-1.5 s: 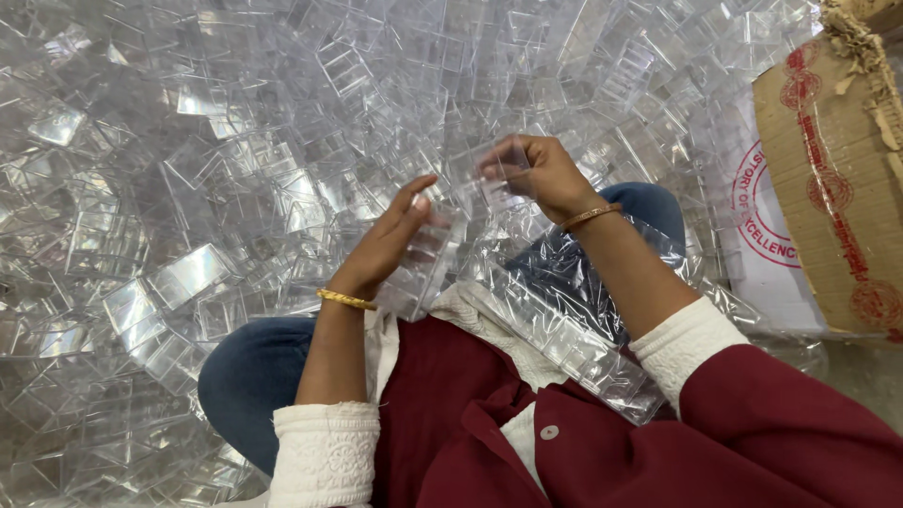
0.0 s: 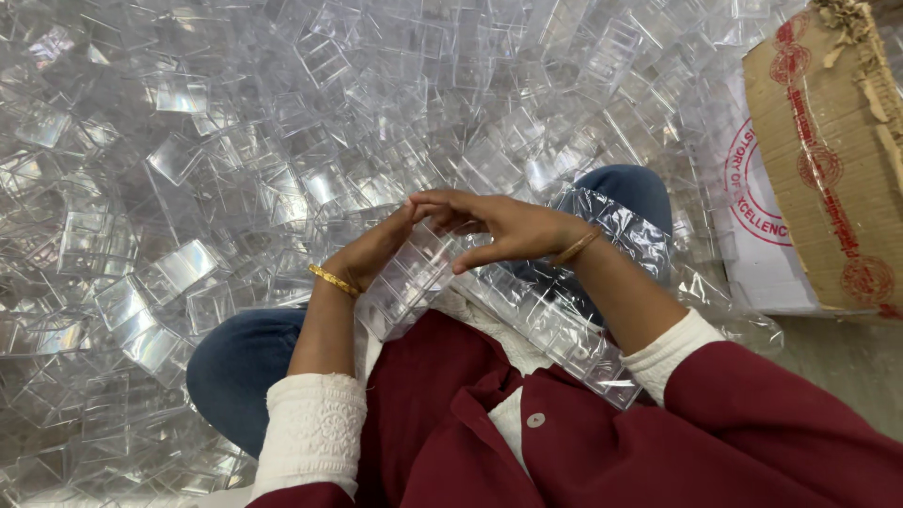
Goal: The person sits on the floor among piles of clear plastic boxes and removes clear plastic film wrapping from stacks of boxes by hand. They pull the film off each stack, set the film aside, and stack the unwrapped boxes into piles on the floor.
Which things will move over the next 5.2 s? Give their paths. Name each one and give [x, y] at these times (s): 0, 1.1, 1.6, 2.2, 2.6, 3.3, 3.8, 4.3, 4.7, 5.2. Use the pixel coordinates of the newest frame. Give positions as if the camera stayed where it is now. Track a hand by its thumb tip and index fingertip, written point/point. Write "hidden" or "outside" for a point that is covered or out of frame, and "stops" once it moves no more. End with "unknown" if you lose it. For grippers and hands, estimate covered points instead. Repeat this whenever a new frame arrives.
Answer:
long stack of clear plastic boxes: [409, 279] [402, 255] [398, 265] [423, 276] [440, 277] [428, 275] [419, 244] [393, 230] [397, 232] [401, 229]
small clear plastic box: [444, 233] [488, 365] [488, 350] stops
small clear plastic box: hidden [494, 174] [493, 155] [461, 209] [475, 226] [531, 184] [478, 354] [478, 346] [491, 350] [505, 354]
left hand: [415, 200]/[443, 201] [374, 195]/[413, 169] [371, 206]/[401, 203] [438, 221]/[450, 235] [465, 239]/[457, 236] [452, 224]/[454, 222] [410, 184]/[421, 173] [364, 171]/[384, 159] [365, 170]/[384, 158] [374, 172]/[388, 161]
right hand: [450, 275]/[410, 196] [480, 354]/[485, 353] [484, 191]/[509, 144] [489, 234]/[437, 188] [496, 263]/[442, 188] [529, 190]/[528, 155] [492, 388]/[469, 343] [477, 378]/[463, 333] [481, 354]/[466, 329] [464, 191]/[454, 182]

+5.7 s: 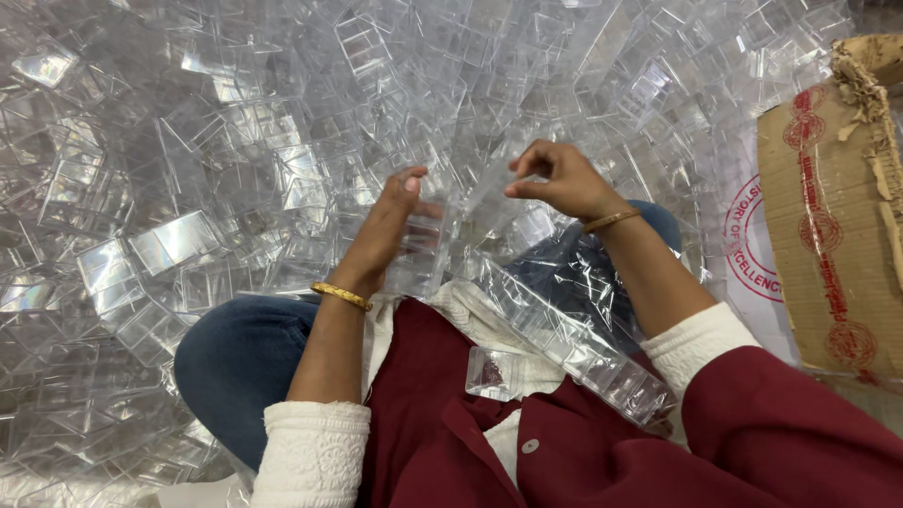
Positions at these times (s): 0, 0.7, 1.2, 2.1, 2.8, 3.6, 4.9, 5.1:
long stack of clear plastic boxes: [419, 243] [414, 236] [414, 236] [441, 247] [434, 257] [441, 276] [439, 271] [433, 278]
small clear plastic box: [497, 195] [493, 306] [484, 360] [472, 357] stops
small clear plastic box: hidden hidden hidden hidden hidden hidden [493, 191] [531, 197]
left hand: [415, 178]/[426, 171] [401, 170]/[411, 163] [401, 172]/[412, 164] [441, 202]/[439, 167] [435, 197]/[438, 184] [457, 231]/[450, 196] [446, 207]/[436, 178] [454, 207]/[442, 174]
right hand: [503, 188]/[516, 176] [498, 330]/[474, 272] [485, 399]/[469, 326] [478, 170]/[470, 207] [509, 173]/[496, 117] [496, 228]/[456, 174] [490, 163]/[478, 147] [502, 150]/[499, 160]

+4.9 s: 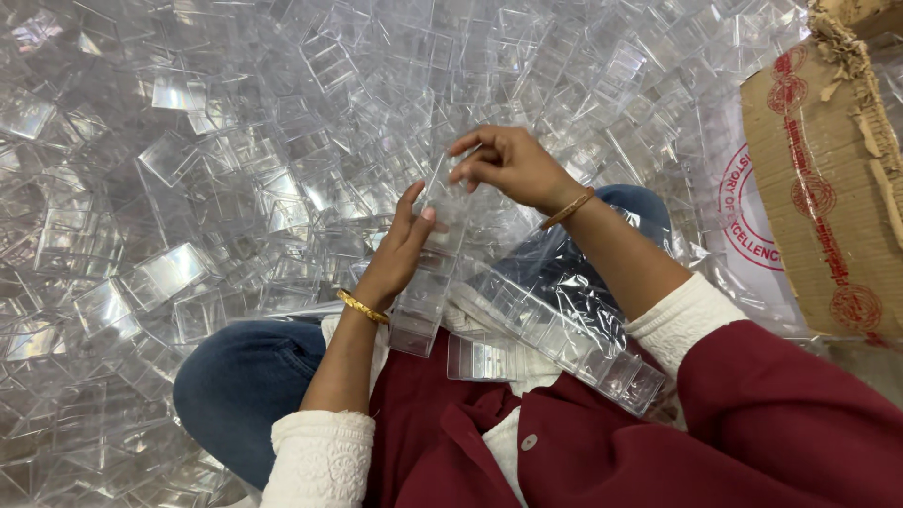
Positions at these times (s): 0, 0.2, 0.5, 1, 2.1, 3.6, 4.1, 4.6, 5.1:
long stack of clear plastic boxes: [430, 275] [425, 282] [430, 295] [404, 268] [336, 243] [364, 245] [330, 227] [365, 234] [372, 231]
small clear plastic box: [473, 190] [511, 193] [515, 230] [464, 320] [498, 353] [452, 346] stops
small clear plastic box: hidden hidden hidden hidden hidden hidden hidden [414, 119] [417, 154]
left hand: [429, 211]/[419, 183] [436, 211]/[424, 178] [449, 232]/[432, 187] [376, 191]/[371, 170] [260, 203]/[292, 164] [359, 221]/[353, 191] [320, 198]/[305, 152] [356, 209]/[349, 166] [361, 213]/[362, 173]
right hand: [468, 162]/[455, 148] [479, 149]/[479, 158] [475, 220]/[469, 190] [469, 355]/[456, 280] [515, 377]/[485, 315] [387, 143]/[376, 136] [373, 201]/[351, 152] [425, 104]/[412, 90] [413, 148]/[402, 139]

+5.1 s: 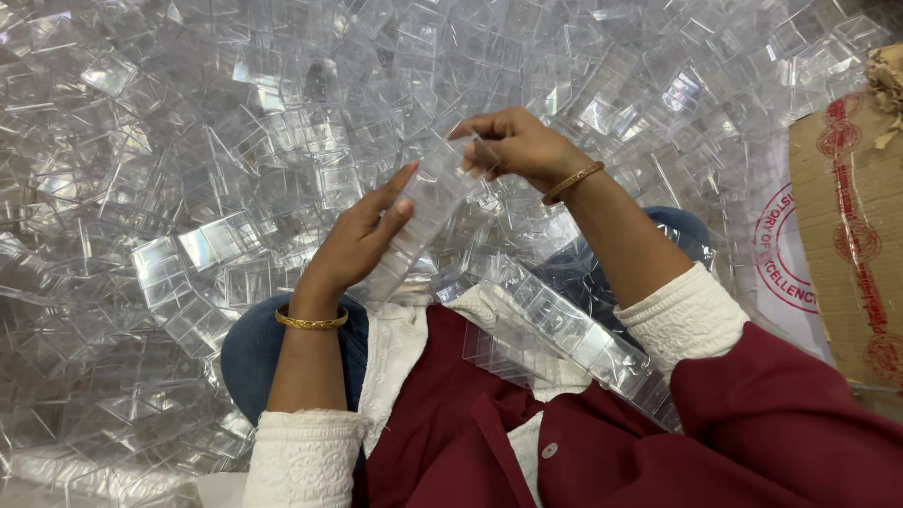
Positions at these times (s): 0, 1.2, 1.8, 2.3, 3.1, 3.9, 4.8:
long stack of clear plastic boxes: [416, 223] [434, 236] [431, 219] [434, 213] [431, 198] [465, 221] [467, 231]
small clear plastic box: hidden hidden [543, 118] [514, 144] hidden hidden hidden
left hand: [412, 203]/[414, 166] [433, 222]/[441, 187] [423, 216]/[421, 183] [415, 211]/[419, 184] [407, 202]/[408, 173] [435, 233]/[443, 199] [448, 213]/[455, 219]
right hand: [466, 148]/[455, 139] [496, 180]/[481, 152] [534, 119]/[554, 89] [536, 138]/[516, 124] [488, 185]/[486, 161] [558, 154]/[552, 153] [551, 155]/[548, 147]

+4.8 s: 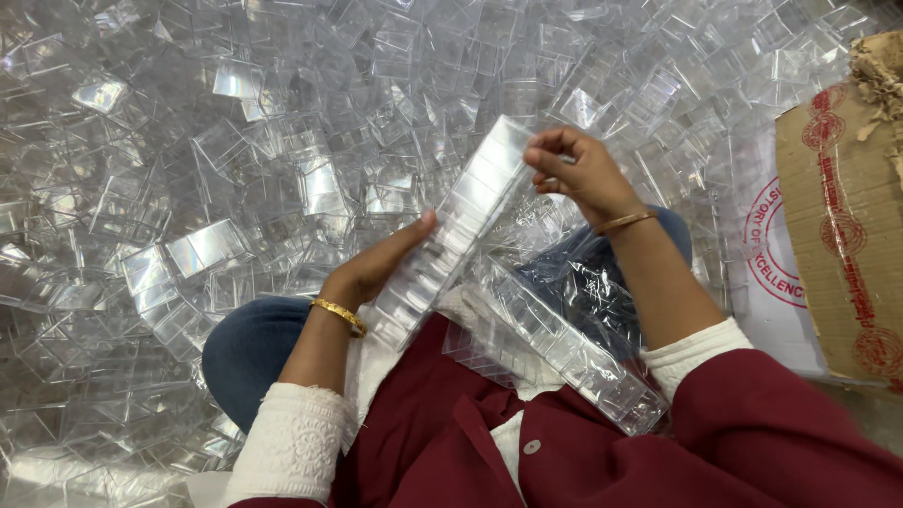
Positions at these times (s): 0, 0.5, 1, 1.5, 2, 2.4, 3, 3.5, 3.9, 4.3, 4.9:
long stack of clear plastic boxes: [454, 233] [448, 238] [492, 179] outside [858, 358] [835, 349] [621, 288] [618, 288] [592, 280] stops
clear plastic film bag: [593, 294] [593, 294] [593, 294] [601, 307] [696, 300] [657, 277] [659, 266] [656, 275] [645, 278] [631, 256] [631, 256]
left hand: [430, 215]/[441, 221] [423, 207]/[445, 226] [441, 168]/[483, 166] [708, 431]/[739, 411] [727, 240]/[757, 254] [848, 312]/[831, 286] [863, 284]/[859, 272] [884, 329]/outside [485, 169]/[474, 118] [417, 173]/[425, 162] [341, 107]/[336, 106]
right hand: [529, 155]/[528, 147] [536, 153]/[527, 150] [479, 308]/[468, 223] [838, 325]/outside [852, 454]/[888, 385] [841, 397]/[855, 328] [694, 341]/[696, 313] [700, 377]/[693, 345] [841, 315]/[850, 304] [620, 148]/[623, 111] [482, 177]/[482, 127]

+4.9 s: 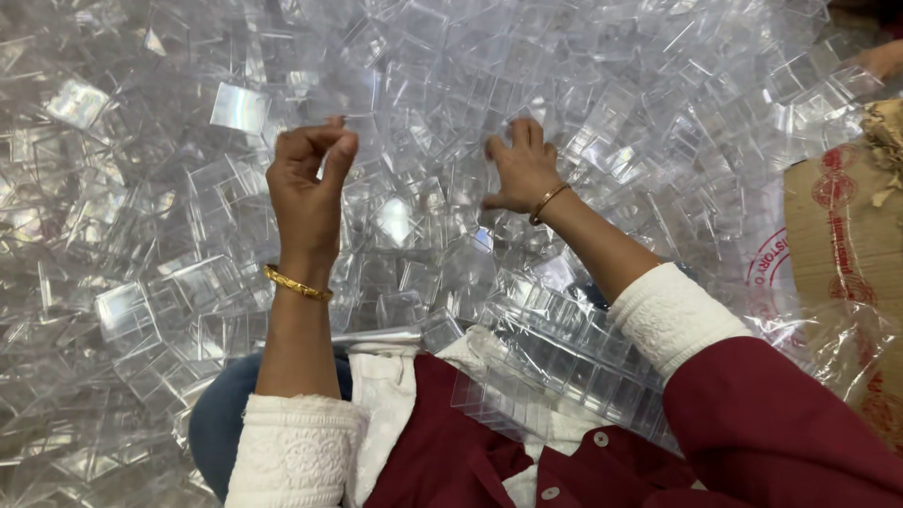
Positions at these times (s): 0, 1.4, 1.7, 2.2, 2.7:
small clear plastic box: [336, 141] [425, 283] [438, 306] [388, 219] [395, 224]
small clear plastic box: hidden [553, 285] [502, 307] [493, 385] [484, 365]
left hand: [352, 144]/[346, 141] [453, 237]/[460, 264] [476, 273]/[468, 289] [411, 190]/[411, 186] [422, 192]/[420, 189]
right hand: [486, 209]/[488, 157] [550, 306]/[556, 246] [534, 294]/[528, 279] [478, 409]/[476, 331] [474, 391]/[461, 324]

